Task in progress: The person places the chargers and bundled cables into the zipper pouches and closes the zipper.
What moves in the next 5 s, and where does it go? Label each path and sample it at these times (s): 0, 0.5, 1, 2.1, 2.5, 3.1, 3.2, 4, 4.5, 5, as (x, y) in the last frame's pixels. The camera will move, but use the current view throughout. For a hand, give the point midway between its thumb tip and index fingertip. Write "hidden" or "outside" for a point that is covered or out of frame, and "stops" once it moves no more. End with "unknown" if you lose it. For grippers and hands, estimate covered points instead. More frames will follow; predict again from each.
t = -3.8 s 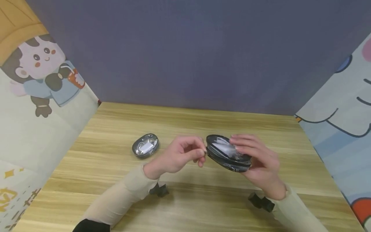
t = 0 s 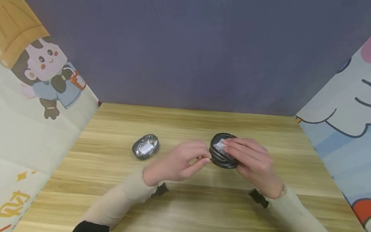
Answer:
black oval zipper pouch with clear window: (225, 151) (226, 155) (226, 156) (225, 152) (225, 150) (227, 147) (229, 147) (253, 148) (260, 153) hidden
left hand: (213, 163) (210, 163) (204, 158) (208, 162) (214, 162) (215, 161) (213, 160) (193, 153) (186, 154) unknown
right hand: (228, 151) (232, 153) (236, 160) (231, 155) (229, 153) (234, 149) (236, 148) (259, 147) (266, 151) unknown

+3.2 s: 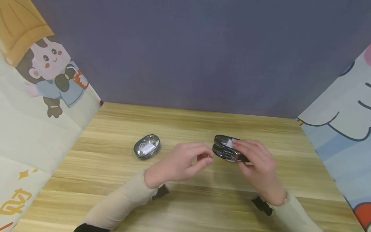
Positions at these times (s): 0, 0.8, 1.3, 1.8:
black oval zipper pouch with clear window: (231, 148) (255, 149) (261, 154) hidden
left hand: (215, 161) (195, 154) (187, 154) unknown
right hand: (238, 149) (261, 149) (267, 153) unknown

